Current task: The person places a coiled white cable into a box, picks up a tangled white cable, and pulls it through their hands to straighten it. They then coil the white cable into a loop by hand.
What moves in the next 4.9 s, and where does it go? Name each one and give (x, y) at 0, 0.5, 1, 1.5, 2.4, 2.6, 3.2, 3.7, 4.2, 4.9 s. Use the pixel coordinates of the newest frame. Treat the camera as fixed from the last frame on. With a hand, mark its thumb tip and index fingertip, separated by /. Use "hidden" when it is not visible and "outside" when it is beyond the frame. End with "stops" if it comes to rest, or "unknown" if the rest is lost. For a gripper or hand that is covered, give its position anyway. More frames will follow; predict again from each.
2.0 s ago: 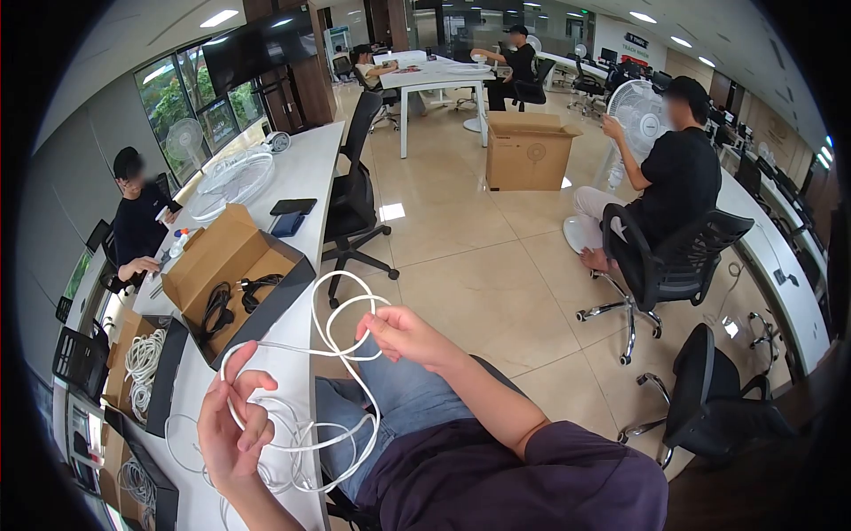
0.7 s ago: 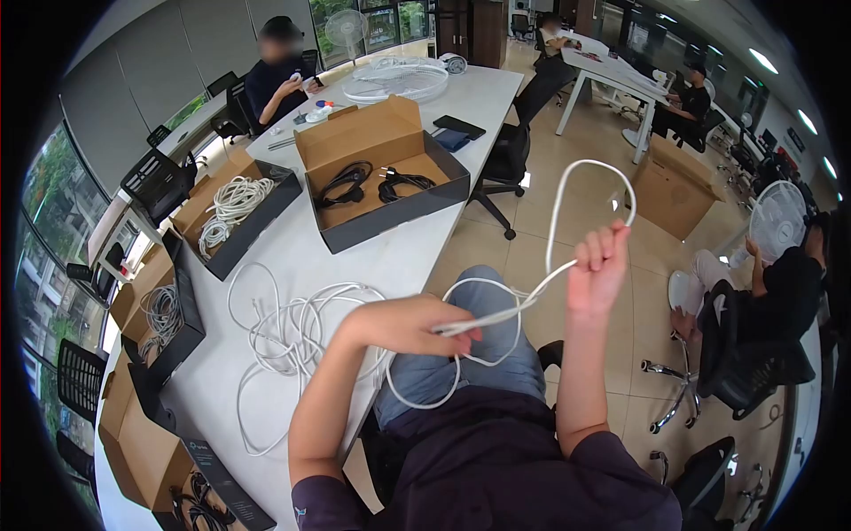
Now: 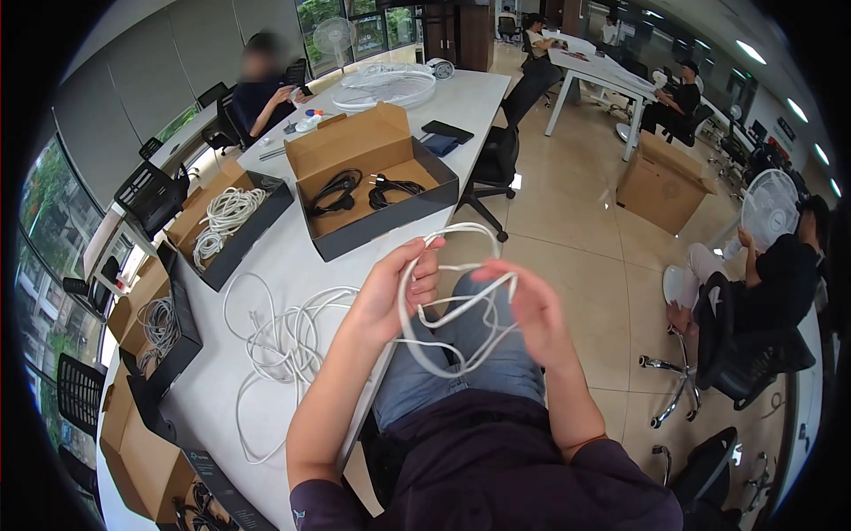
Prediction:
long white cable: (432, 308) (430, 290) (425, 304) (428, 324) (447, 318) (461, 316) (460, 323) (437, 310) (435, 317) (452, 325)
left hand: (419, 240)/(441, 246) (407, 227)/(411, 232) (439, 266)/(421, 259) (441, 292)/(441, 287) (436, 308)/(449, 300) (445, 287)/(446, 279) (461, 295)/(462, 300) (439, 285)/(438, 280) (428, 278)/(424, 260) (491, 397)/(518, 338)
right hand: (501, 303)/(503, 246) (547, 274)/(535, 272) (496, 291)/(481, 307) (464, 307)/(461, 299) (595, 225)/(593, 209) (619, 228)/(613, 218) (575, 234)/(577, 211) (513, 277)/(512, 283) (484, 327)/(481, 335) (506, 291)/(489, 265)

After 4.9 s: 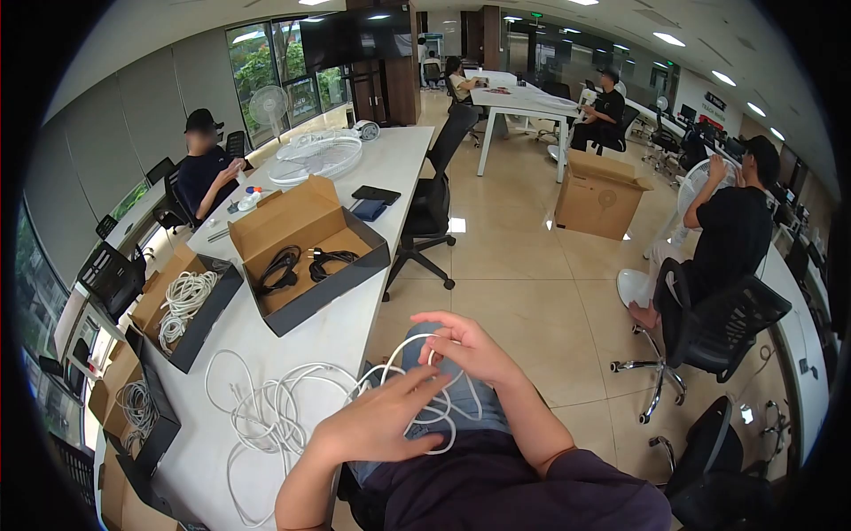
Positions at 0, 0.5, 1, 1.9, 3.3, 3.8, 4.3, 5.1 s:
long white cable: (386, 378) (426, 384) (390, 379) (370, 360) (330, 390) (401, 383) (426, 368) (414, 375)
left hand: (431, 434)/(444, 380) (446, 401)/(438, 359) (464, 384)/(444, 344) (169, 336)/(229, 377) (255, 359)/(261, 349) (400, 385)/(402, 352) (401, 383)/(429, 356) (394, 394)/(427, 365)
right hand: (429, 341)/(412, 321) (456, 320)/(429, 311) (457, 337)/(431, 338) (549, 273)/(534, 262) (418, 357)/(400, 317) (443, 324)/(427, 309) (526, 268)/(513, 280) (525, 276)/(511, 269)

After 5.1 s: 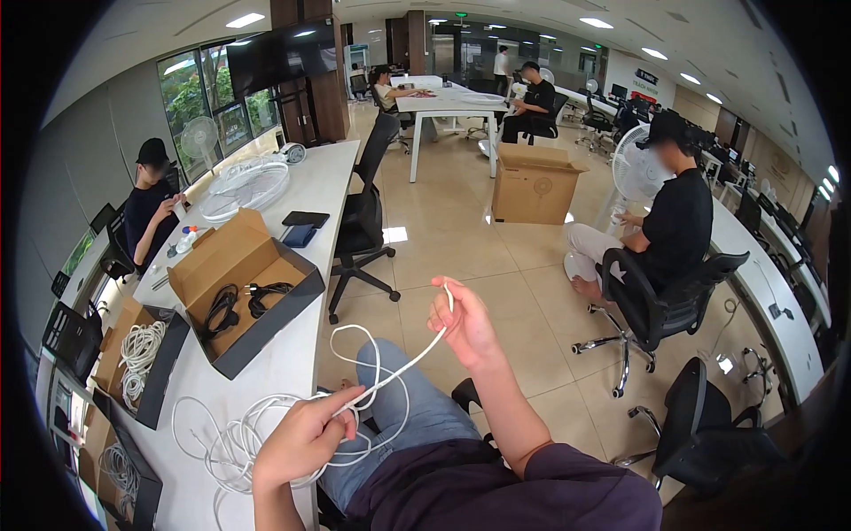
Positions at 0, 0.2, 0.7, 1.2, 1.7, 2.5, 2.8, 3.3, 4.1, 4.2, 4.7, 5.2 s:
long white cable: (352, 405) (334, 405) (339, 402) (338, 398) (319, 402) (320, 408) (343, 404) (358, 375) (344, 398) (349, 396) (338, 403) (311, 415)
left hand: (336, 427)/(363, 393) (329, 407)/(338, 383) (335, 406)/(341, 387) (320, 388)/(334, 393) (317, 379)/(340, 373) (384, 418)/(396, 398) (416, 413)/(419, 400) (370, 365)/(376, 366) (339, 323)/(355, 322) (347, 329)/(368, 333) (332, 328)/(365, 336) (259, 319)/(275, 321)
right hand: (451, 286)/(435, 281) (461, 280)/(445, 271) (463, 284)/(450, 269) (460, 283)/(455, 278) (423, 303)/(423, 292) (391, 346)/(388, 332) (512, 265)/(529, 250) (524, 263)/(530, 239) (383, 320)/(367, 295) (380, 320)/(364, 289) (397, 332)/(376, 308) (372, 404)/(346, 379)

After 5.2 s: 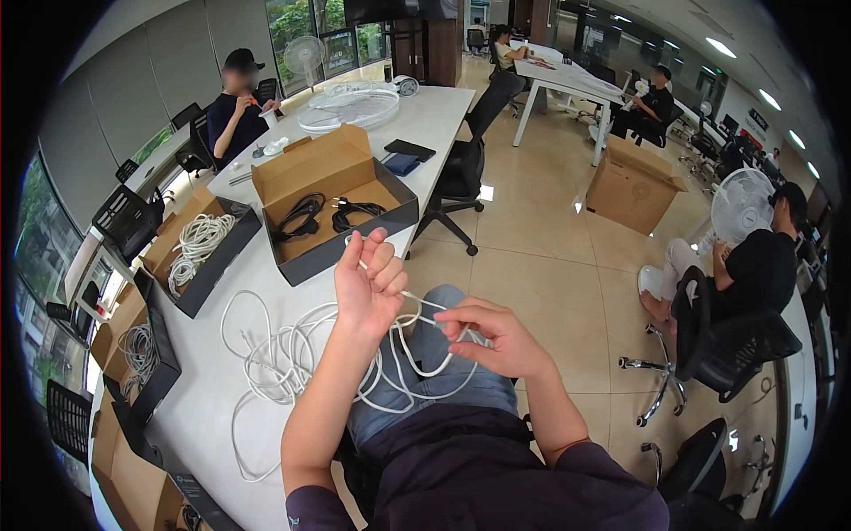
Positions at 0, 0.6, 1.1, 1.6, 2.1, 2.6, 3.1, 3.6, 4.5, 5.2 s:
long white cable: (386, 345) (383, 357) (404, 349) (416, 345) (381, 327) (319, 347) (322, 356) (306, 361) (224, 366) (217, 383)
left hand: (358, 230)/(378, 236) (369, 240)/(397, 247) (399, 250)/(406, 264) (408, 261)/(416, 277) (190, 262)/(202, 251) (94, 338)/(105, 337) (108, 298)/(112, 309) (74, 362)/(86, 388) unknown
right hand: (453, 351)/(438, 318) (425, 337)/(417, 322) (430, 327)/(436, 337) (467, 298)/(456, 311) (594, 272)/(586, 273) (597, 279)/(594, 277) (537, 296)/(546, 281) (387, 341)/(401, 310) (271, 299)/(282, 284) (228, 342)/(228, 350)

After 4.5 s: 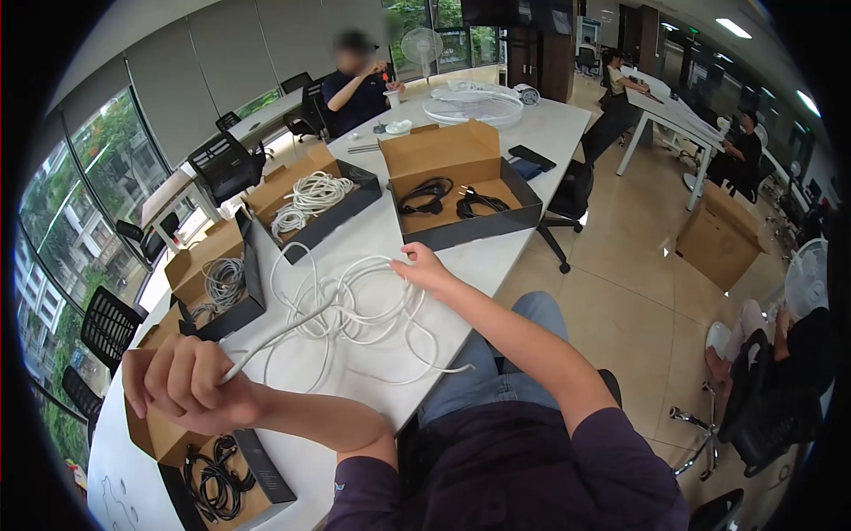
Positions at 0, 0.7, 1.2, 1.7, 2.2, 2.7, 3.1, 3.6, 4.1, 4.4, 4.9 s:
long white cable: (348, 308) (348, 320) (345, 320) (345, 318) (346, 295) (371, 271) (388, 253) (355, 308) (354, 324) (441, 336) (435, 272)
left hand: (125, 388)/(146, 411) (164, 295)/(191, 323) (173, 308)/(212, 338) (171, 288)/(197, 315) (155, 282)/(162, 295) (223, 221)/(221, 237) (231, 202)/(237, 198) (208, 232)/(212, 231) (216, 191)/(226, 192) (274, 163)/(290, 184) (445, 248)/(428, 240)
right hand: (390, 263)/(402, 252) (350, 288)/(346, 296) (346, 294)/(346, 294) (332, 292)/(333, 301) (522, 138)/(508, 140) (691, 252)/(689, 251) (708, 320)/(708, 319) (724, 326)/(722, 326) (730, 254)/(726, 255) (701, 171)/(695, 184) (544, 113)/(508, 115)

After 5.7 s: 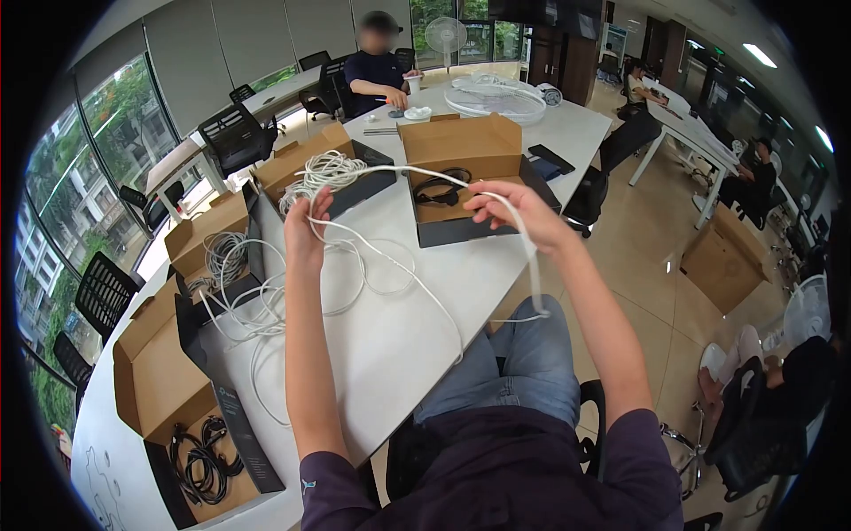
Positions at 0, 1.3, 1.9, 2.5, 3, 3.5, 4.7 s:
long white cable: (372, 252) (393, 256) (461, 232) (476, 251) (466, 270) (520, 293) (487, 270)
left hand: (305, 198)/(309, 198) (242, 198)/(249, 193) (440, 242)/(424, 205) (517, 284)/(530, 262) (508, 291)/(532, 246) (484, 282)/(508, 215) (443, 245)/(441, 230)
right hand: (487, 204)/(471, 190) (530, 248)/(516, 245) (584, 238)/(568, 227) (538, 257)/(526, 244) (525, 263)/(503, 257) (570, 271)/(562, 252) (495, 300)/(487, 305)

